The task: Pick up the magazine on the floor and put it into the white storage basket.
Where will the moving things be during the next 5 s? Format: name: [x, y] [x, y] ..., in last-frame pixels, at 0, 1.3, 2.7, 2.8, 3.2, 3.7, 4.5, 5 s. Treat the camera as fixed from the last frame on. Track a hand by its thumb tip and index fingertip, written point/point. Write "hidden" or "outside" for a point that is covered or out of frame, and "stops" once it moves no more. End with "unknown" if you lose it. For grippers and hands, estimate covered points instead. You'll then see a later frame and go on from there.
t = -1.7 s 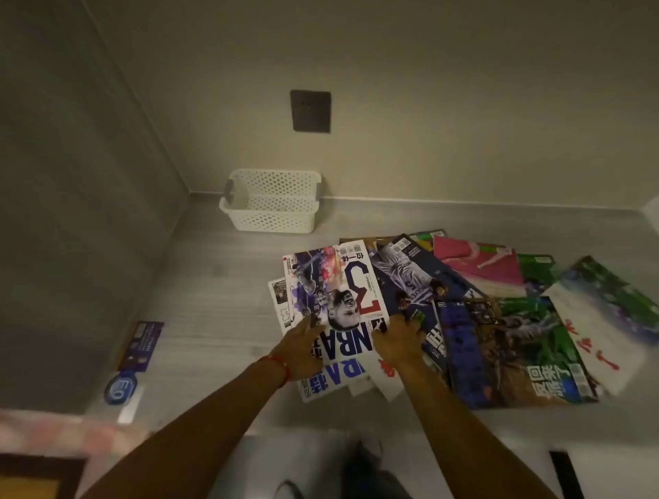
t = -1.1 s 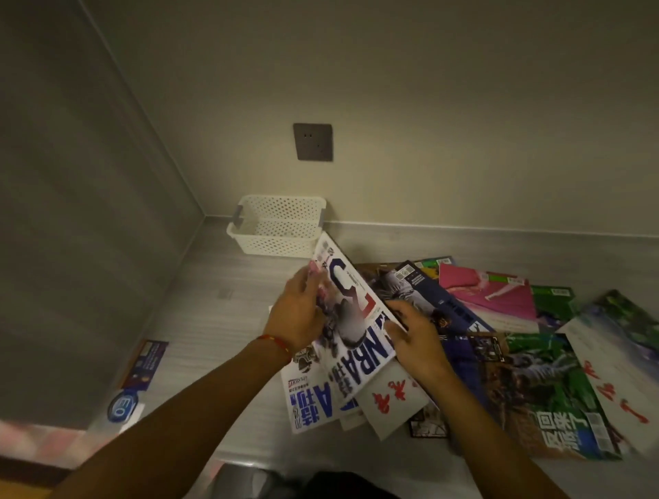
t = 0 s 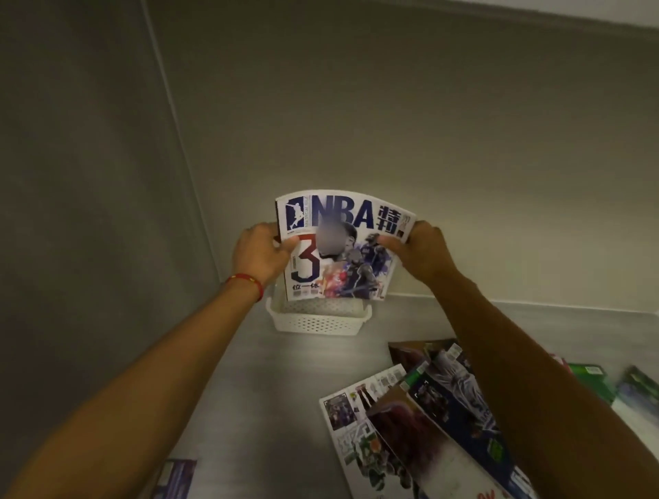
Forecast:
white NBA magazine with a large 3: [340, 245] [324, 249] [328, 261] stops
dark NBA magazine with green court cover: [574, 466] [574, 466] outside outside [552, 443] [412, 342] [323, 248] [326, 262]
left hand: [297, 234]/[295, 233] [300, 262]/[288, 246] [483, 483]/[494, 447] [484, 482]/[495, 449] [474, 450]/[475, 444] [372, 330]/[378, 314] [277, 252]/[281, 244] [282, 258]/[285, 266]
right hand: [380, 236]/[388, 232] [396, 327]/[410, 303] outside/[528, 426] [548, 492]/[533, 432] [582, 422]/[556, 395] [463, 316]/[449, 317] [365, 238]/[364, 241] [363, 261]/[360, 263]

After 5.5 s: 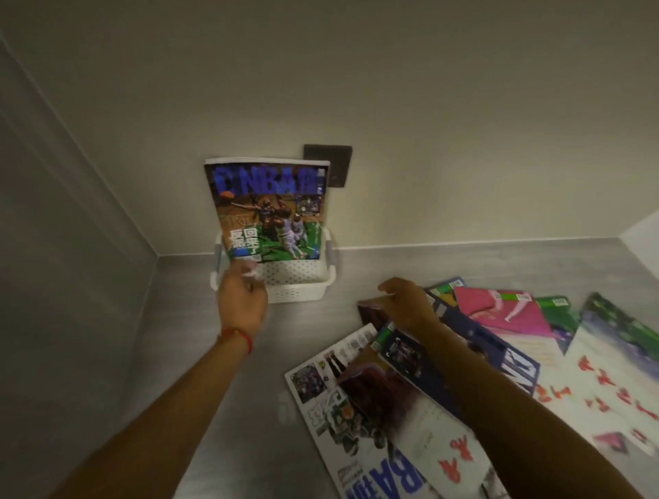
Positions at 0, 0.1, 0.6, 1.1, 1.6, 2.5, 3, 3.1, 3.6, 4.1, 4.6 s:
blue NBA magazine with Wolves player: [458, 360] [458, 360] [459, 372] [519, 362] [434, 356] [274, 214] [270, 214] [271, 214] [280, 222] stops
white magazine with brown canyon cover: [410, 417] [410, 417] [410, 417] [410, 417] [410, 417] [410, 417] [410, 417] [410, 417] [422, 406] [444, 392] [379, 332]
left hand: [253, 283]/[259, 268] [307, 343]/[317, 326] [376, 429]/[381, 397] [480, 355]/[472, 301] [383, 334]/[385, 315] [228, 223]/[224, 223] [238, 239]/[215, 226] [240, 253]/[231, 235] [387, 427]/[392, 395] [456, 370]/[469, 325] [353, 322]/[353, 304]
right hand: [381, 297]/[379, 297] [422, 326]/[422, 321] [487, 366]/[507, 345] [516, 336]/[509, 329] [482, 307]/[459, 304] [319, 194]/[324, 198] [349, 238]/[343, 231] [374, 274]/[367, 275] [470, 411]/[493, 392] [505, 363]/[507, 368] [450, 323]/[438, 308]

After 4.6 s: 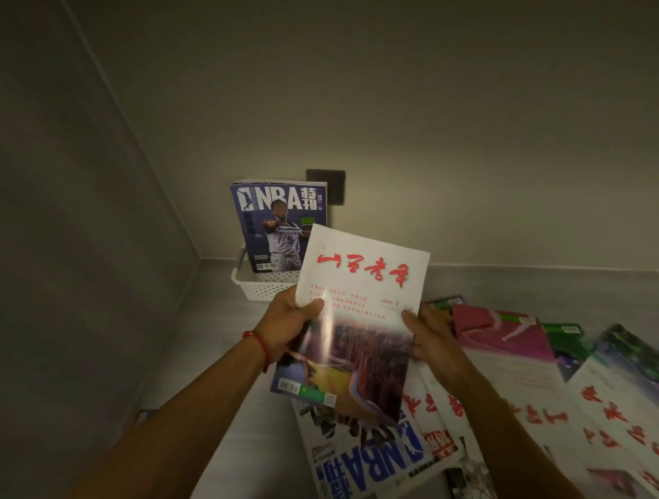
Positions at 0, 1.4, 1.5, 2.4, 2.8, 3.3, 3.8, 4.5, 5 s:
white magazine with brown canyon cover: [352, 321] [292, 234] [290, 231] [270, 226] [270, 226] [270, 226] [270, 226] [270, 226] hidden
white magazine with pink landscape cover: [510, 370] [510, 370] [510, 370] [510, 370] [517, 373] [501, 342] [341, 278] [292, 237] [288, 234]
left hand: [321, 303]/[325, 291] [251, 233]/[247, 230] [249, 240]/[234, 229] [426, 435]/[444, 395] [484, 393]/[510, 340] [481, 320]/[492, 302] [296, 266]/[295, 250] [234, 225]/[240, 224] [248, 240]/[240, 229]
right hand: [405, 312]/[399, 300] [319, 239]/[328, 226] [335, 253]/[341, 235] [532, 437]/[579, 431] [593, 388]/[595, 379] [553, 302]/[547, 296] [392, 272]/[389, 265] [320, 215]/[323, 213] [339, 240]/[337, 232]

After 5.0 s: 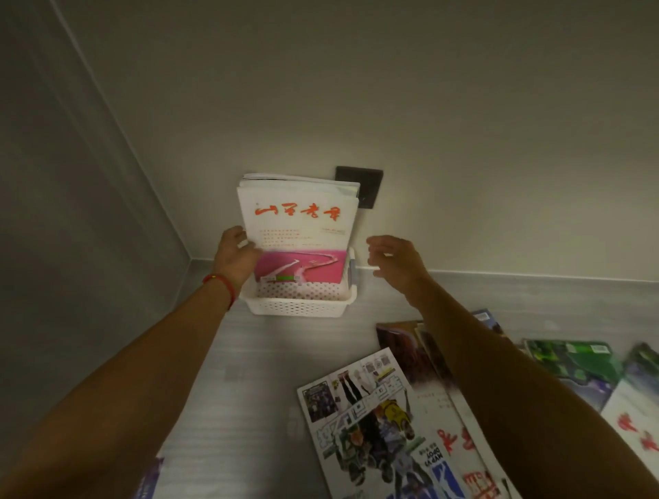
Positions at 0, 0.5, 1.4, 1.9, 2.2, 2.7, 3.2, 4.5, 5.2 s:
white magazine with pink landscape cover: [300, 235] [279, 224] [279, 224] [279, 224] [279, 224] [279, 224] [279, 224] hidden hidden
white magazine with green landscape cover: [636, 406] [636, 406] [643, 414] [555, 403] [492, 385] [358, 281] [304, 223] [309, 246] [309, 246]
white NBA magazine with several players: [373, 432] [373, 432] [373, 432] [373, 432] [373, 432] [373, 432] [373, 432] [373, 452] [424, 441]
left hand: [260, 248]/[248, 233] [401, 381]/[413, 360] [508, 478]/[523, 441] [612, 416]/[619, 354] [509, 368]/[508, 356] [317, 266]/[317, 251] [250, 218]/[249, 213] [363, 468]/[365, 431] [401, 397]/[408, 380]
right hand: [373, 254]/[369, 243] [577, 421]/[565, 421] outside outside [589, 339]/[569, 344] [431, 280]/[424, 274] [366, 207]/[367, 198] [401, 466]/[436, 441] [455, 392]/[453, 384]

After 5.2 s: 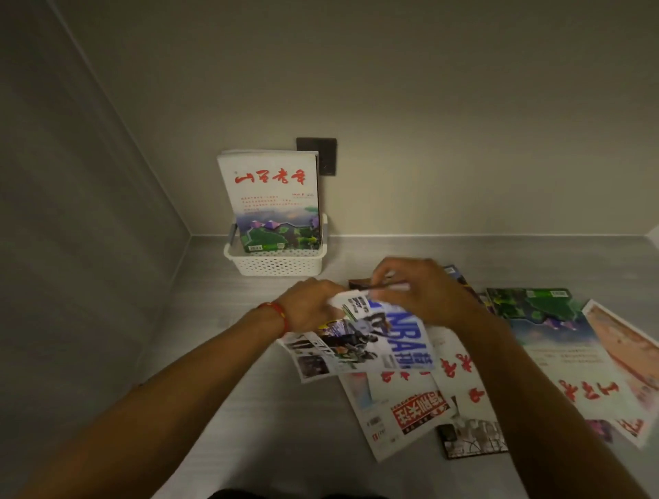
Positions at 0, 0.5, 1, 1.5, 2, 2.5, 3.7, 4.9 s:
white NBA magazine with several players: [355, 337] [310, 281] [263, 175] [268, 203] [269, 200] [281, 204] stops
white magazine with brown canyon cover: [458, 350] [458, 350] [458, 350] [458, 350] [458, 350] [447, 339] [380, 270] [281, 214]
left hand: [343, 312]/[352, 301] [275, 270]/[279, 260] [212, 171]/[222, 179] [231, 205]/[235, 214] [238, 227]/[236, 213] [389, 364]/[397, 346] [347, 261]/[344, 249] [237, 204]/[243, 221]
right hand: [372, 292]/[372, 288] [358, 276]/[355, 267] [312, 169]/[314, 165] [313, 194]/[314, 196] [339, 231]/[334, 234] [481, 358]/[508, 349] [477, 242]/[499, 227] [311, 204]/[313, 209]

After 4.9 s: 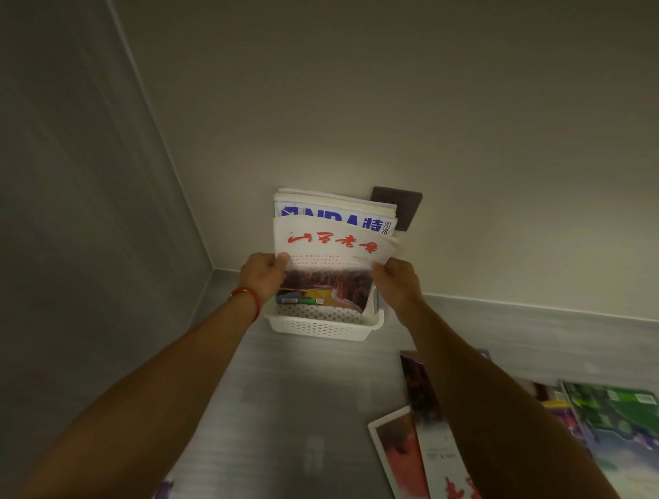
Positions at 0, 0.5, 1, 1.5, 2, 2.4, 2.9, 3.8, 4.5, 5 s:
white magazine with brown canyon cover: [332, 264] [315, 252] [315, 252] [315, 252] [315, 252] [315, 252] [315, 252] hidden hidden hidden
white magazine with brown canyon cover: [438, 432] [438, 432] [453, 426] [533, 439] [495, 392] [390, 337] [330, 243] [331, 257] [334, 262] [334, 262]
white magazine with green landscape cover: [620, 442] [620, 442] [620, 442] [620, 442] [620, 442] [620, 442] [620, 442] [620, 442] [634, 474] [608, 460]
left hand: [286, 252]/[288, 271] [302, 304]/[300, 290] [431, 497]/[439, 450] [540, 435]/[544, 363] [470, 388]/[475, 372] [352, 328]/[347, 304] [273, 245]/[278, 246] [284, 275]/[283, 270] outside/[549, 496] outside
right hand: [375, 263]/[374, 266] [461, 373]/[454, 363] [512, 480]/[539, 459] [629, 449]/[619, 450] outside/[658, 371] [466, 349]/[462, 348] [387, 235]/[388, 236] [396, 291]/[399, 273] outside outside

